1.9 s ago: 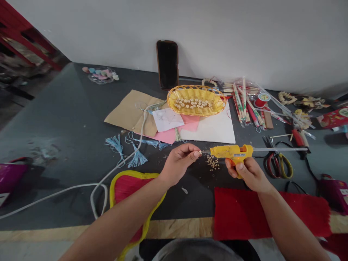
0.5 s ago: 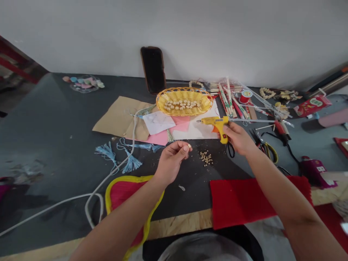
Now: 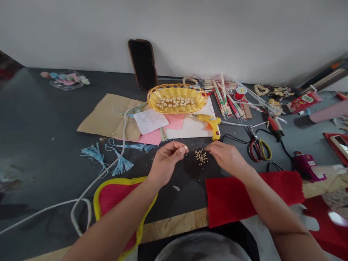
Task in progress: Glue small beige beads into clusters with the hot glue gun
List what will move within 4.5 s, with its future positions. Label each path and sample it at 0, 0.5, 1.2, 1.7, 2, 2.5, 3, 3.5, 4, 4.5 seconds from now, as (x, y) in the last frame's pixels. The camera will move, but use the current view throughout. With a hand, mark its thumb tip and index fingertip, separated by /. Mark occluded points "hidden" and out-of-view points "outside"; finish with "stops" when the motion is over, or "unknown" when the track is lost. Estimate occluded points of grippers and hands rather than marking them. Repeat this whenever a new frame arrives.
small beige bead cluster: (186, 148) (189, 151) (197, 158) (198, 159) (198, 160) (198, 161) (200, 167) (200, 171) (200, 168) (200, 165)
left hand: (187, 149)/(185, 150) (190, 152)/(189, 154) (199, 158)/(196, 161) (198, 158)/(196, 161) (199, 159)/(196, 164) (199, 160)/(195, 165) (202, 166)/(196, 172) (204, 170)/(196, 175) (203, 168)/(196, 172) (201, 165)/(197, 169)
right hand: (211, 151)/(205, 152) (209, 152)/(207, 154) (202, 159)/(198, 161) (203, 160)/(201, 161) (202, 160)/(201, 163) (202, 161)/(200, 163) (201, 170)/(197, 166) (200, 174)/(200, 172) (202, 174)/(200, 167) (204, 166)/(203, 168)

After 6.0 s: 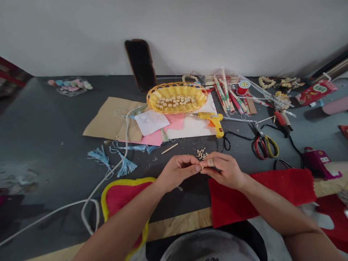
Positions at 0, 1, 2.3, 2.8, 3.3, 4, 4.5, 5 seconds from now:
yellow hot glue gun: (214, 119) (214, 119) (227, 137) (218, 144) (217, 146) (216, 146) (215, 147) (213, 121)
small beige bead cluster: (202, 167) (196, 159) (184, 146) (184, 146) (185, 147) (185, 147) (185, 147) (182, 144)
left hand: (203, 168)/(201, 171) (198, 159)/(197, 162) (185, 147)/(185, 149) (183, 146)/(184, 150) (185, 147)/(186, 151) (184, 147)/(185, 151) (184, 147)/(185, 151) (182, 145)/(181, 147)
right hand: (202, 171)/(200, 167) (218, 146)/(217, 139) (225, 154)/(220, 146) (224, 154)/(216, 156) (222, 156)/(216, 159) (222, 156)/(218, 162) (221, 156)/(215, 160) (218, 124)/(217, 120)

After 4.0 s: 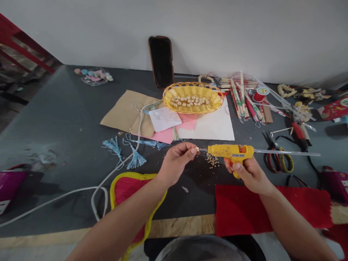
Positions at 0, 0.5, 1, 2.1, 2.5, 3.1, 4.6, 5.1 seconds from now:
yellow hot glue gun: (233, 153) (232, 154) (228, 125) stops
small beige bead cluster: (197, 149) (197, 148) (195, 145) (202, 153) (209, 161) (209, 161) (212, 173) (213, 174)
left hand: (197, 149)/(197, 152) (196, 149)/(196, 152) (195, 146)/(193, 148) (203, 154)/(201, 158) (210, 161)/(208, 164) (211, 162)/(208, 164) (214, 172)/(208, 177) (216, 173)/(209, 178)
right hand: (235, 163)/(228, 168) (234, 164)/(226, 166) (232, 129)/(231, 124) (220, 156)/(218, 158) (215, 163)/(212, 163) (217, 163)/(213, 163) (214, 177)/(210, 171) (213, 177)/(210, 173)

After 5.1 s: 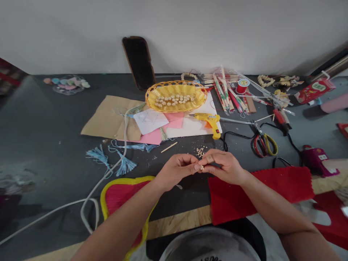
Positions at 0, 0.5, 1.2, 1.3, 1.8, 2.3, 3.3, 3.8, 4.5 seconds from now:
small beige bead cluster: (202, 167) (202, 166) (202, 162) (203, 162) (205, 161) (208, 158) (204, 161) (201, 162) (201, 163)
left hand: (203, 166)/(199, 171) (202, 164)/(198, 171) (202, 161)/(201, 169) (202, 162)/(200, 169) (202, 160)/(200, 163) (199, 160)/(195, 162) (201, 161)/(201, 162) (201, 162)/(199, 167) (202, 163)/(200, 167)
right hand: (202, 170)/(199, 167) (202, 178)/(199, 162) (204, 165)/(201, 163) (203, 165)/(201, 163) (205, 164)/(205, 161) (208, 161)/(207, 158) (204, 164)/(204, 162) (203, 168)/(200, 161) (204, 165)/(199, 162)

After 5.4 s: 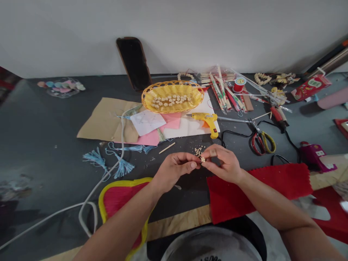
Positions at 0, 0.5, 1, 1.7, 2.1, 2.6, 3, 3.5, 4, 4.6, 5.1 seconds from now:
small beige bead cluster: (203, 159) (208, 153) (206, 156) (205, 155) (206, 155) (206, 154) (207, 153) (209, 150) (198, 161) stops
left hand: (198, 164)/(199, 162) (197, 163)/(192, 165) (193, 155)/(187, 166) (194, 157)/(188, 167) (195, 159)/(191, 161) (198, 163)/(189, 163) (193, 157)/(189, 160) (193, 155)/(190, 147) (197, 162)/(198, 164) stops
right hand: (204, 164)/(202, 158) (208, 158)/(205, 152) (207, 160)/(203, 154) (206, 159)/(203, 153) (207, 158)/(203, 153) (207, 158)/(203, 152) (208, 156)/(204, 151) (210, 154)/(206, 149) (200, 165)/(197, 160) stops

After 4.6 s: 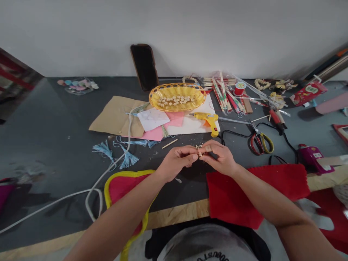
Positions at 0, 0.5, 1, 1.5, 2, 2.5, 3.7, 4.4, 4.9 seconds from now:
small beige bead cluster: (200, 154) (199, 154) (192, 146) (184, 139) (191, 144) stops
red felt cloth: (253, 191) (253, 191) (253, 191) (253, 191) (253, 191) (257, 209) (246, 187) (253, 177) (246, 177)
left hand: (200, 156)/(200, 159) (200, 155)/(200, 157) (191, 146)/(192, 148) (186, 141)/(185, 143) (192, 146)/(191, 147) stops
right hand: (200, 158)/(198, 154) (200, 158)/(198, 152) (219, 137)/(215, 135) (211, 129)/(215, 123) (226, 148)/(227, 144) (245, 186)/(245, 189) (281, 168)/(280, 167) (280, 142)/(281, 138) (254, 127)/(258, 126)

